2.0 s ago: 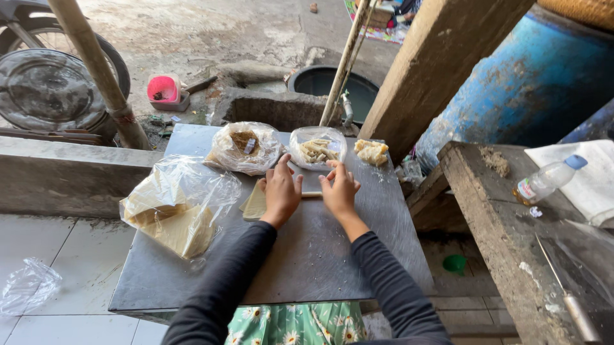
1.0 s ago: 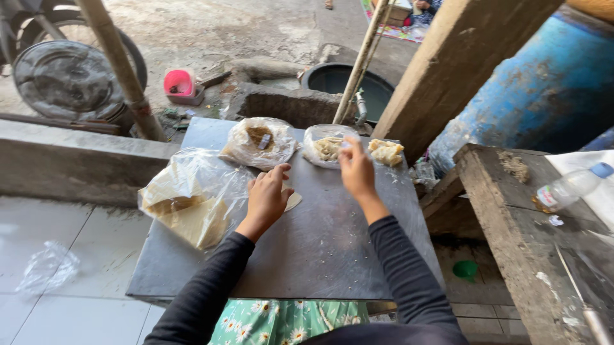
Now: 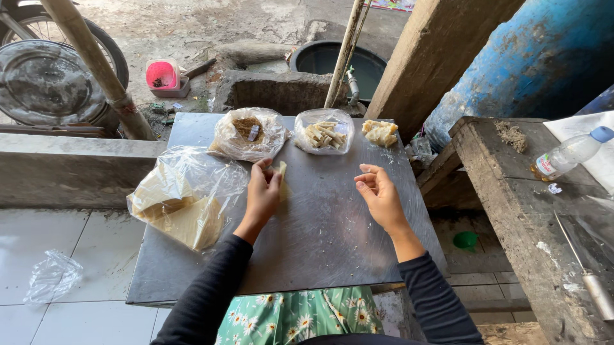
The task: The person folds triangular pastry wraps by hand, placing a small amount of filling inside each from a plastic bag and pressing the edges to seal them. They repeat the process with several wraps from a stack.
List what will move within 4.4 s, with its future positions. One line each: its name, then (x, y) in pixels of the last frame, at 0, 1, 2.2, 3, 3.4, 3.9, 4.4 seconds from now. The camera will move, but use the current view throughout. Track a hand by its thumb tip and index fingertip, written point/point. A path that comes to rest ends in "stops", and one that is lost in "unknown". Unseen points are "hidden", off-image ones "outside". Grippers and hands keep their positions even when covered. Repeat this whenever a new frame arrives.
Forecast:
small stack of triangular pastry wrappers: (280, 178) (264, 179) (272, 213) stops
thin triangular pastry wrapper: hidden (321, 164) (331, 202) (327, 198) (327, 197) (325, 202) (325, 202)
left hand: (277, 175)/(270, 161) (260, 189)/(252, 166) (317, 203)/(315, 185) stops
right hand: (358, 183)/(361, 168) (329, 160)/(334, 142) (344, 201)/(327, 183) (344, 193)/(326, 180) (345, 188)/(333, 174) (291, 132)/(280, 119) (258, 121)/(242, 115)

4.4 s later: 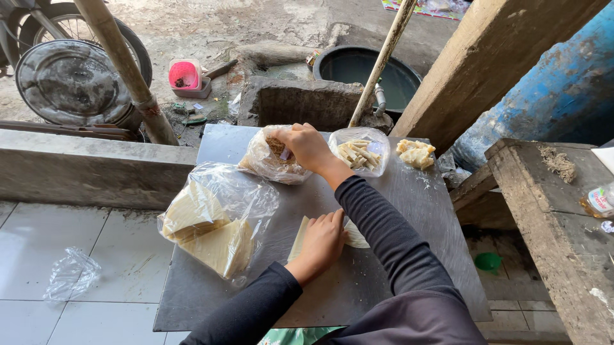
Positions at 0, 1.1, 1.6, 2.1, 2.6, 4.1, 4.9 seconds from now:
small white scoop: (286, 152) hidden (294, 144) (328, 177) (369, 229) (358, 229) (285, 140)
left hand: (345, 233)/(343, 212) (346, 233)/(341, 228) (348, 239)/(340, 218) (345, 237)/(346, 213) (347, 235)/(345, 207) (347, 235)/(347, 207) (351, 238)/(345, 221)
right hand: (289, 141)/(273, 135) (287, 145)/(282, 132) (288, 149)/(297, 135) (332, 182)/(343, 168) (372, 232)/(380, 217) (371, 229)/(366, 224) (285, 145)/(287, 129)

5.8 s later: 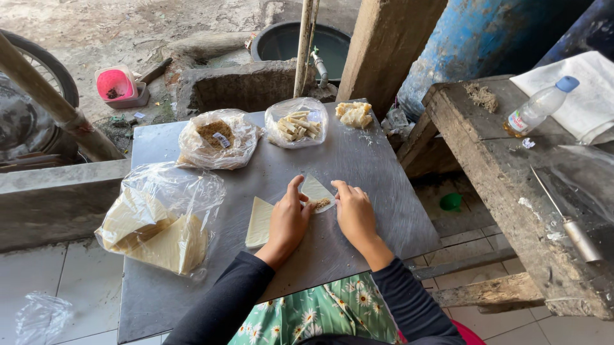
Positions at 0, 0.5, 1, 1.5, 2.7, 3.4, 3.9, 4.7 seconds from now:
left hand: (311, 205)/(299, 177) (313, 205)/(300, 176) (311, 205)/(300, 177) (312, 216)/(309, 182) (312, 211)/(314, 188) (311, 209)/(311, 189) (317, 199)/(296, 183) (314, 206)/(313, 184)
right hand: (337, 199)/(334, 183) (336, 199)/(334, 180) (326, 197)/(322, 180) (316, 201)/(314, 178) (322, 214)/(319, 180) (316, 214)/(316, 185) (313, 199)/(308, 175) (322, 201)/(319, 174)

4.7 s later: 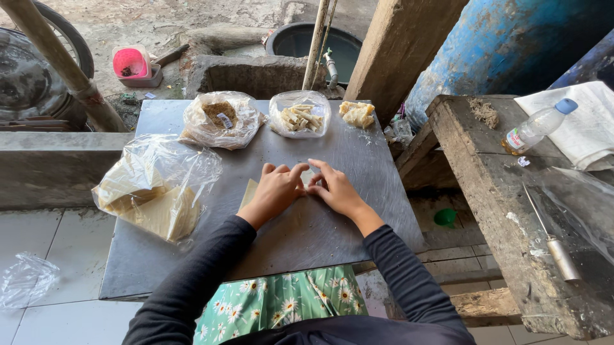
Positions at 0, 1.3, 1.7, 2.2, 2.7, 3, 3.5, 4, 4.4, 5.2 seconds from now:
thin triangular pastry wrapper: (307, 181) (302, 177) (303, 173) (302, 172) (303, 169) (303, 164) (300, 159) (297, 152) (296, 153) (315, 116)
left hand: (303, 192)/(305, 170) (296, 176)/(288, 158) (296, 172)/(293, 160) (296, 173)/(297, 160) (295, 169)/(293, 155) (296, 157)/(275, 129) (267, 151)/(251, 127) (259, 166)/(258, 150) (258, 168)/(257, 153) (252, 175)/(252, 159)
right hand: (312, 188)/(312, 161) (305, 178)/(314, 156) (311, 174)/(311, 158) (310, 176)/(309, 157) (308, 170)/(314, 154) (306, 157)/(316, 139) (315, 156)/(299, 145) (305, 156)/(301, 134) (303, 148)/(300, 130) (312, 113)/(316, 100)

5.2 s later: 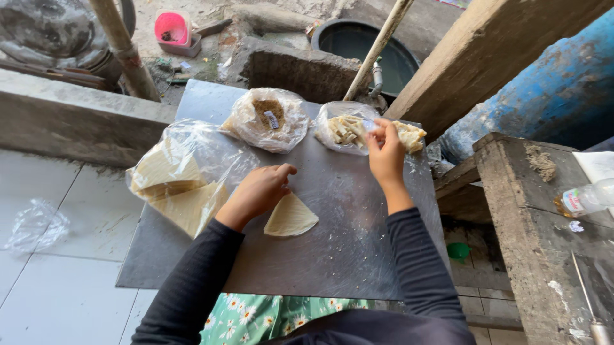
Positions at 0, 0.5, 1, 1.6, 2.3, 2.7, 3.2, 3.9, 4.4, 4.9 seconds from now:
thin triangular pastry wrapper: hidden (281, 213) (309, 194) (333, 200) (345, 204) (342, 201) (336, 200) (339, 200) stops
left hand: (289, 189)/(292, 171) (276, 173)/(288, 159) (285, 166)/(290, 150) (321, 204)/(317, 177) (317, 218)/(340, 206) (318, 219)/(337, 208) stops
right hand: (366, 133)/(374, 120) (282, 238)/(272, 214) (328, 183)/(330, 165) (338, 211)/(340, 186) (360, 202)/(350, 183) (358, 204)/(344, 183) (356, 209)/(340, 182) (360, 195)/(348, 174) (356, 195)/(342, 177) (359, 206)/(339, 190)

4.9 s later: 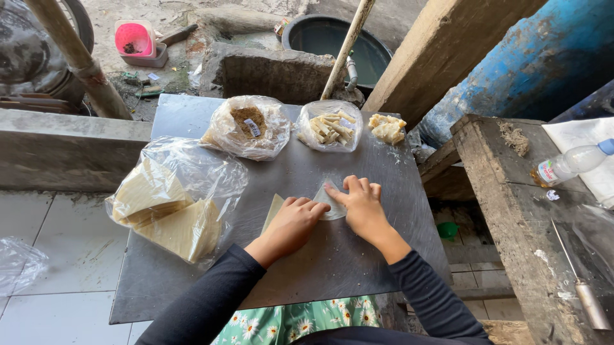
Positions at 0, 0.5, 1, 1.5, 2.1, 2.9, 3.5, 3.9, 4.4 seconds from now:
small white scoop: (252, 127) (252, 127) (252, 127) (250, 120) (256, 118) (264, 115) (309, 153) (336, 206) (333, 204)
left hand: (309, 221)/(327, 209) (314, 210)/(317, 194) (314, 213)/(313, 194) (315, 213)/(314, 194) (314, 214)/(311, 198) (315, 215)/(312, 196) (315, 215)/(313, 194) (312, 211)/(312, 190) (313, 210)/(311, 187)
right hand: (349, 201)/(327, 187) (333, 158)/(324, 140) (261, 124)/(246, 101) (262, 129)/(244, 110) (261, 117)/(247, 107) (262, 118)/(270, 104) (313, 157)/(321, 141) (340, 205)/(344, 192) (342, 200)/(331, 193)

